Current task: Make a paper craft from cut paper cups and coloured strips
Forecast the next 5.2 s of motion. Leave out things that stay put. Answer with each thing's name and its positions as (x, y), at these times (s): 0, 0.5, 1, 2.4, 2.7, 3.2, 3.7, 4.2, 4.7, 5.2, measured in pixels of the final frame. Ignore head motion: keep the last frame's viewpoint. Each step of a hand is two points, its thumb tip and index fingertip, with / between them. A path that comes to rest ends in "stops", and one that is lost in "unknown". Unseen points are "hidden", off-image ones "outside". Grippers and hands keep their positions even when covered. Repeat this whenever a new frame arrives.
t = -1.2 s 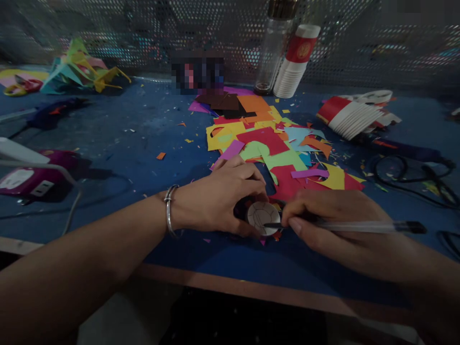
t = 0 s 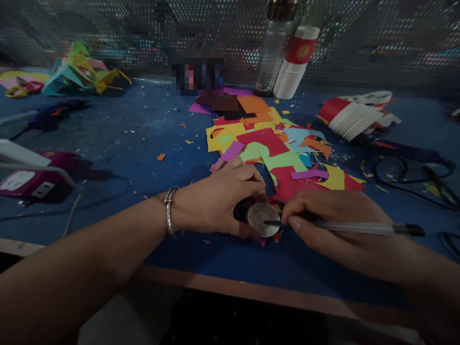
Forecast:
clear pen with black ends: (344, 227) (348, 224) (336, 218) (341, 218) (344, 221) (355, 227) (346, 219) (350, 225) (363, 227) (334, 226)
right hand: (289, 218)/(288, 231) (293, 216)/(290, 230) (287, 207)/(285, 219) (290, 207)/(286, 220) (291, 210)/(288, 224) (297, 217)/(296, 233) (292, 207)/(288, 221) (295, 211)/(292, 226) (300, 214)/(296, 230) (284, 215)/(280, 226)

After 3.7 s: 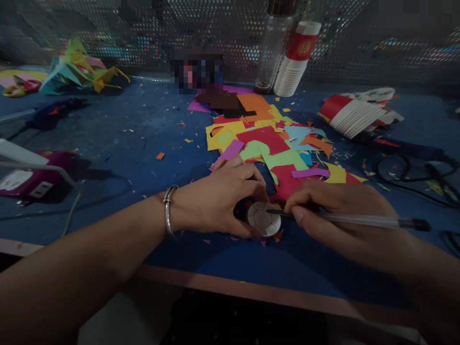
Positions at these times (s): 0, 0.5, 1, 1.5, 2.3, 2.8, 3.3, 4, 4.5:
clear pen with black ends: (349, 218) (352, 224) (366, 226) (336, 225) (345, 230) (338, 222) (334, 223) (333, 224) (343, 222)
right hand: (293, 207)/(289, 220) (296, 210)/(293, 226) (301, 213)/(298, 229) (285, 214)/(280, 226) (288, 219)/(286, 235) (284, 212)/(282, 225) (281, 212)/(277, 224) (285, 215)/(280, 230) (289, 209)/(286, 224)

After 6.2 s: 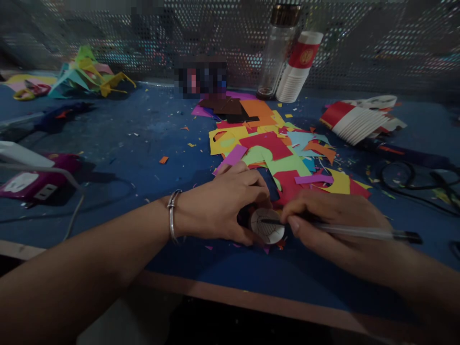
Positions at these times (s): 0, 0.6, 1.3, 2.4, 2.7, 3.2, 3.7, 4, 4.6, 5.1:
clear pen with black ends: (341, 230) (355, 228) (341, 228) (342, 224) (366, 247) (365, 282) (359, 284) (363, 288) (373, 282) (366, 297)
left hand: (264, 249)/(267, 216) (266, 248)/(269, 216) (261, 247)/(267, 216) (262, 248)/(267, 216) (271, 258)/(263, 218) (271, 260)/(271, 220) (271, 260)/(270, 222) (269, 258)/(270, 221) (266, 256)/(272, 221) (270, 259)/(271, 223)
right hand: (289, 216)/(286, 230) (299, 210)/(295, 228) (291, 215)/(284, 230) (290, 223)/(290, 232) (314, 234)/(312, 240) (307, 249)/(298, 257) (300, 252)/(289, 258) (300, 253)/(292, 258) (313, 244)/(306, 249) (304, 257)/(293, 262)

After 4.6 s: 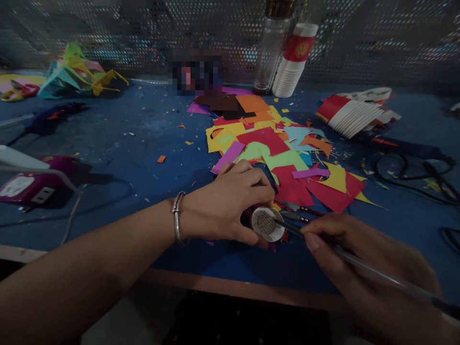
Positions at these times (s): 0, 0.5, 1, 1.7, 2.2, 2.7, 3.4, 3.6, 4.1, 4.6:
clear pen with black ends: (367, 267) (360, 282) (365, 277) (364, 279) (361, 283) (366, 276) (364, 280) (363, 283) (367, 278) (366, 274)
right hand: (311, 235)/(304, 240) (302, 247)/(291, 253) (305, 243)/(296, 250) (310, 244)/(299, 252) (303, 250)/(292, 259) (310, 242)/(300, 250) (311, 246)/(302, 251) (308, 251)/(298, 258) (312, 244)/(304, 249) (315, 243)/(308, 250)

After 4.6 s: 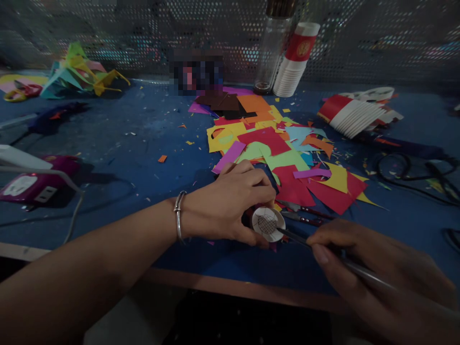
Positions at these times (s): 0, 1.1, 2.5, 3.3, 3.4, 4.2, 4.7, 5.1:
clear pen with black ends: (368, 275) (351, 281) hidden (362, 233) (355, 231) (349, 234) (353, 241) (355, 244)
right hand: (316, 244)/(309, 251) (294, 246)/(283, 251) unknown

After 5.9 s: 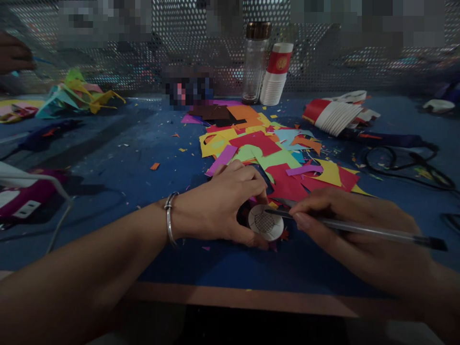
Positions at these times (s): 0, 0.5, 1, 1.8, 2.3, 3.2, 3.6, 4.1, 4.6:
clear pen with black ends: (355, 228) (356, 231) (355, 227) (359, 234) (364, 233) (365, 235) (364, 239) (367, 238) (366, 242)
right hand: (297, 215)/(291, 222) (298, 218)/(291, 226) (301, 210)/(294, 219) (301, 217)/(293, 224) (303, 215)/(293, 222) (304, 217)/(294, 224) (304, 221)/(295, 229) (306, 217)/(296, 226) (306, 221)/(296, 229)

